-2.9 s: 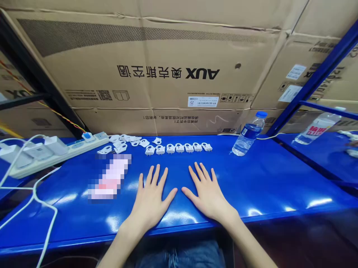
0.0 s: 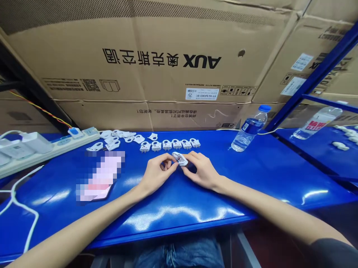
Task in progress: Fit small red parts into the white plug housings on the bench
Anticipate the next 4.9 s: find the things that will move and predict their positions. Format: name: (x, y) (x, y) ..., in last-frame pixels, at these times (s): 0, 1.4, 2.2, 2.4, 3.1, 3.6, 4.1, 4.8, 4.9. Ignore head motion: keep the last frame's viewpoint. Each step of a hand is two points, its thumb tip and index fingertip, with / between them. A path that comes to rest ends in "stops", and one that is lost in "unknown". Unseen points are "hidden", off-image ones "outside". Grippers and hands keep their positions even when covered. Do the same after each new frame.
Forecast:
white plug housing: (180, 159) (204, 136) (203, 142) stops
white plug housing: (195, 142) (195, 142) (195, 142) (195, 142) (190, 142) (179, 157) (182, 150) (195, 142) (195, 142)
left hand: (178, 162)/(177, 164) (177, 166)/(177, 168) (175, 170)/(175, 173) (174, 170)/(175, 172) (172, 163)/(174, 160) (174, 162)/(174, 160) (173, 162)/(172, 164) (176, 166)/(174, 168) (175, 166)/(174, 168)
right hand: (183, 166)/(178, 159) (206, 139)/(206, 139) (204, 141)/(206, 137) (199, 146)/(197, 140) (193, 149)/(190, 147) (184, 163)/(181, 159) (187, 157)/(183, 153) (198, 144)/(197, 142) (198, 145)/(197, 142)

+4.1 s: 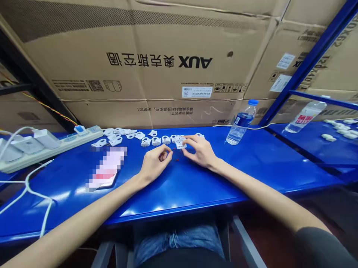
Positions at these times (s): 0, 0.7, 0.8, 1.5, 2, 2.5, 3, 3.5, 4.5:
white plug housing: (180, 142) (192, 137) (192, 137) (191, 137) hidden hidden hidden hidden hidden
white plug housing: (184, 139) (184, 139) (184, 139) (184, 139) (184, 138) (176, 146) (175, 147) (174, 148) (184, 139)
right hand: (184, 148)/(181, 145) (195, 139)/(194, 137) (195, 139)/(194, 137) (188, 146)/(186, 139) (186, 144)/(184, 140) (181, 153)/(176, 149) (180, 156)/(176, 151) (179, 156)/(177, 151) (187, 144)/(186, 139)

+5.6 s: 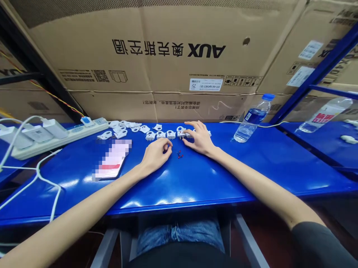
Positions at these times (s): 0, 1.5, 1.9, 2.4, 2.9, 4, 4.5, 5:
white plug housing: (171, 135) (171, 135) (171, 135) (171, 135) (171, 135) (170, 135) (175, 135) (178, 133)
left hand: (170, 148)/(172, 148) (171, 143)/(172, 145) (175, 151)/(177, 152) (174, 152)/(176, 153) (170, 148)/(172, 149) (166, 148)/(168, 148) (166, 143)/(167, 141) (170, 140)/(170, 138)
right hand: (184, 139)/(183, 135) (182, 146)/(180, 141) (184, 141)/(183, 136) (183, 141)/(182, 136) (184, 139)/(183, 135) (174, 139)/(173, 136) (181, 139)/(180, 138) (185, 137)/(183, 136)

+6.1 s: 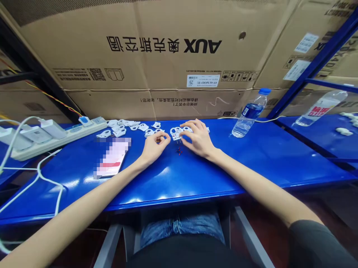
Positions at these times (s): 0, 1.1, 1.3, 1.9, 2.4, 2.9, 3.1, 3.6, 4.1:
white plug housing: (176, 134) (174, 129) (171, 130) stops
white plug housing: (159, 132) (159, 132) (159, 132) (159, 132) (158, 132) (170, 131) (178, 135) (174, 137) (174, 137)
left hand: (170, 139)/(170, 140) (165, 146)/(167, 145) (165, 145)/(167, 145) (165, 146)/(166, 145) (164, 143)/(165, 142) (165, 141)/(166, 141) (168, 141)/(168, 140) stops
right hand: (182, 137)/(180, 137) (179, 133)/(178, 131) (175, 133)/(174, 131) (173, 135)/(173, 132) (161, 136)/(162, 134) (177, 133)/(177, 133) (183, 139)/(182, 138) (179, 140)/(178, 140) (179, 140)/(178, 139)

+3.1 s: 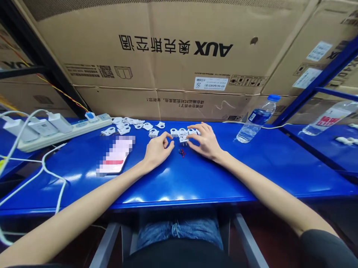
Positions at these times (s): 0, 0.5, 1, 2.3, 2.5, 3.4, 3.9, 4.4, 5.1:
white plug housing: (183, 136) (179, 138) (179, 138) (172, 130) (165, 130) (163, 133) stops
white plug housing: (153, 133) (153, 133) (153, 133) (153, 133) (153, 133) (152, 133) (163, 131) (179, 137) (183, 131)
left hand: (172, 142)/(172, 140) (174, 141)/(174, 141) (173, 141)/(173, 142) (166, 145)/(166, 146) (165, 144)/(166, 145) (164, 146)/(162, 146) (165, 147)/(165, 147) (172, 142)/(172, 140) (175, 147)/(175, 149)
right hand: (187, 140)/(186, 139) (183, 142)/(183, 141) (183, 142)/(182, 140) (176, 130)/(175, 130) (167, 132)/(168, 132) (155, 136)/(156, 133) (167, 133)/(167, 132) (184, 141)/(183, 139) (187, 135)/(187, 134)

